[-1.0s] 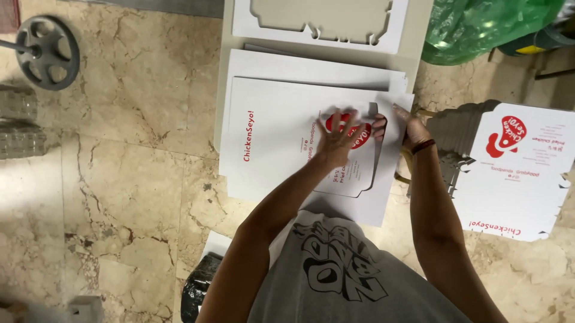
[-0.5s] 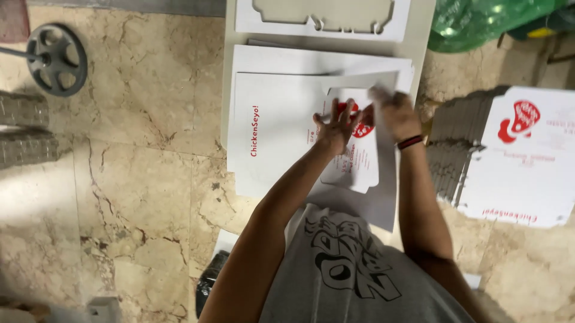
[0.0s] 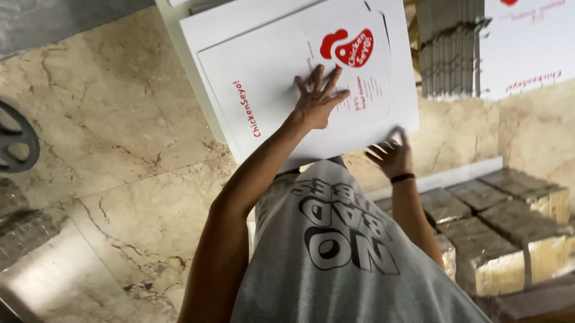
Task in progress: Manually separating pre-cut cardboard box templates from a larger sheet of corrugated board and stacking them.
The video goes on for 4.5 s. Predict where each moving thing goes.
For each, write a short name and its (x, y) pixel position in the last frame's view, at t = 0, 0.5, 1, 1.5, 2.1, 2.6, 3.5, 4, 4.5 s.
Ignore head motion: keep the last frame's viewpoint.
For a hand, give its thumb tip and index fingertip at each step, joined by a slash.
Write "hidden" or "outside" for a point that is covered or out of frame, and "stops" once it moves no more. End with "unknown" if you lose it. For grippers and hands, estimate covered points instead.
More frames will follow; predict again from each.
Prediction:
white pre-cut cardboard sheet with red ChickenSeyo print: (310, 84) (310, 82) (310, 86) (311, 86) (319, 79) (319, 76) (323, 76) (323, 73) (330, 79)
left hand: (320, 116)/(348, 91) (324, 123)/(352, 94) (328, 119)/(356, 95) (265, 153)/(289, 122) (288, 149)/(306, 117) (286, 144)/(308, 113) (284, 133)/(308, 108) (277, 135)/(293, 84) (291, 57)/(284, 20)
right hand: (405, 125)/(391, 141) (356, 141)/(356, 135) (342, 190)/(340, 178) (369, 134)/(356, 146) (314, 148)/(316, 141) (299, 156)/(306, 149) (301, 152)/(305, 144) (278, 174)/(275, 165) (293, 172)/(294, 157)

